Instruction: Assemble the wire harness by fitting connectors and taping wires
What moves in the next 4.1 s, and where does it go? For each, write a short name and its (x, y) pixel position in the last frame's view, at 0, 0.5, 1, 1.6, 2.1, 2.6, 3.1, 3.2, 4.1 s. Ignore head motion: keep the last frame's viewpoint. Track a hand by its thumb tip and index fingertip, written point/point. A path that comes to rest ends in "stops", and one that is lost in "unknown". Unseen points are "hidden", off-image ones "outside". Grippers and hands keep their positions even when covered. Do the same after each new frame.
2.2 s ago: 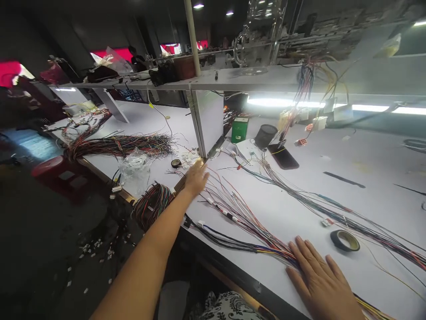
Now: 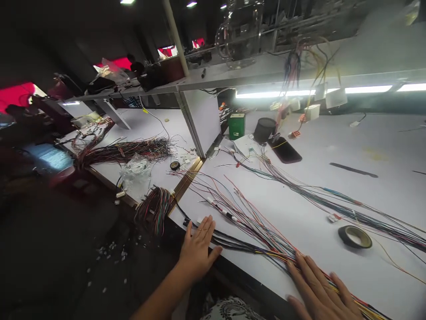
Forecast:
multicolored wire harness with black and white connectors: (283, 256) (280, 257) (281, 255) (286, 254) (290, 256) (277, 252) (265, 247) (273, 251) (278, 256)
left hand: (223, 252)/(219, 223) (196, 198)/(197, 197) (219, 201)/(217, 199) (226, 199)/(224, 201) (235, 221)/(235, 224) (230, 217)/(228, 216) (221, 227)/(220, 224) (222, 218)/(222, 215) (223, 222)/(226, 218)

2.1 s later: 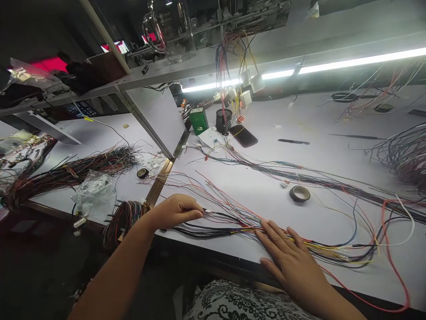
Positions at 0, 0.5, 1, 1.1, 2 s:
multicolored wire harness with black and white connectors: (254, 229) (244, 229) (235, 228) (241, 230) (246, 233)
left hand: (201, 214)/(204, 217) (198, 212)/(199, 211) (193, 224)/(193, 221) (192, 216)/(194, 212) (193, 218)/(197, 213)
right hand: (264, 258)/(256, 232) (238, 225)/(229, 213) (230, 218)/(226, 214) (237, 210)/(234, 202) (245, 224)/(246, 229)

